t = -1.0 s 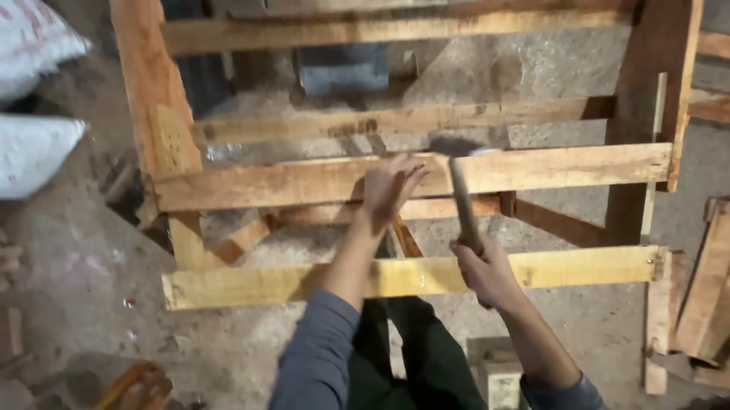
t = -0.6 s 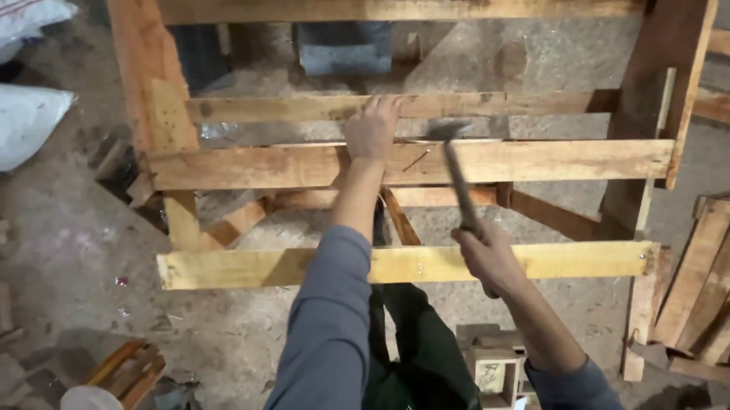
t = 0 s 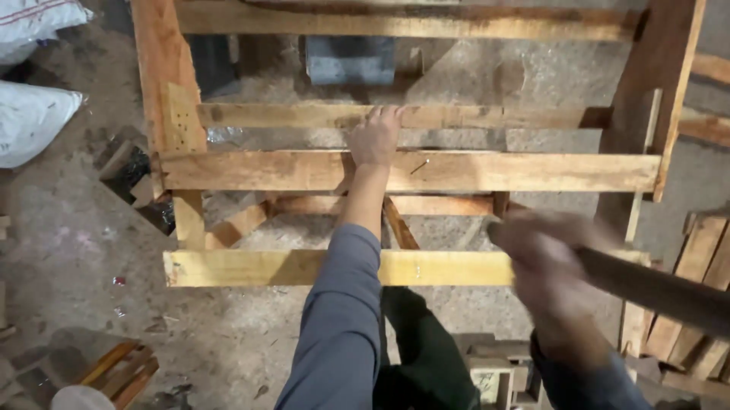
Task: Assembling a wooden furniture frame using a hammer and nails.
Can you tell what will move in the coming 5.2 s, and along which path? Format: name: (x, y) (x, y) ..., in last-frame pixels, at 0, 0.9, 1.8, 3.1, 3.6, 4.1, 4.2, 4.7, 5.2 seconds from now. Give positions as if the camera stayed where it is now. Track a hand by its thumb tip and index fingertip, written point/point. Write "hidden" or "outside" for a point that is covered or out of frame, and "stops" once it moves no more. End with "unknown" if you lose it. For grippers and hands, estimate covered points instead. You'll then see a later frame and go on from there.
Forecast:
hammer with wooden handle: (650, 290) (473, 218) (477, 225) (462, 214) (521, 213) (562, 264) (450, 228) (493, 189) (496, 245)
steel nail: hidden hidden (443, 277) (428, 169) (429, 171) (429, 171) (429, 171) (429, 171) hidden
left hand: (401, 109)/(392, 114) (397, 152)/(409, 167) (440, 264)/(445, 280) (427, 170)/(428, 164) (416, 148)/(408, 146) (402, 130)/(394, 130) (402, 131)/(394, 130) (400, 128)/(397, 128) (407, 126)/(404, 123)
right hand: (481, 239)/(479, 239) (445, 252)/(447, 248) (460, 272)/(460, 268) (455, 246)/(459, 259) (478, 245)/(481, 248) (465, 259)/(468, 262) (455, 251)/(459, 253) (473, 234)/(473, 245) (483, 289)/(491, 277)

